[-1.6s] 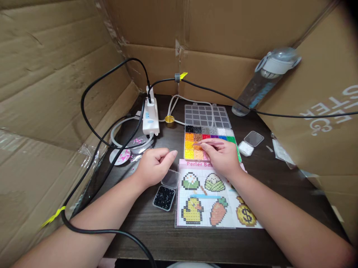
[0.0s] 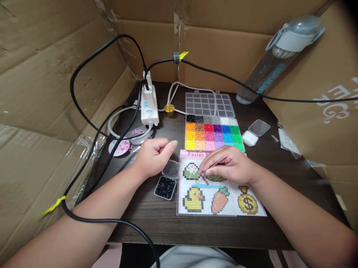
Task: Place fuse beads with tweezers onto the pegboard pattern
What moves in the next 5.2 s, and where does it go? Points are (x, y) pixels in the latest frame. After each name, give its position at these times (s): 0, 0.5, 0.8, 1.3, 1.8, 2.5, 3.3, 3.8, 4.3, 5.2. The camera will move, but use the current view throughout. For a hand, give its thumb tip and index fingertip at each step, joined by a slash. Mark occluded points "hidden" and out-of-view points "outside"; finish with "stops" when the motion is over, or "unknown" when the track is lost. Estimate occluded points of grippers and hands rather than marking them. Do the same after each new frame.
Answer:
pink tweezers: (213, 166) (212, 166) (213, 164) (213, 165) (215, 156) (230, 125) (213, 131) stops
right hand: (205, 174)/(200, 175) (204, 175)/(200, 175) (205, 172)/(201, 173) (205, 173)/(200, 174) (212, 158)/(209, 159) (230, 123)/(225, 124) (206, 131)/(203, 130) (202, 133)/(200, 132) stops

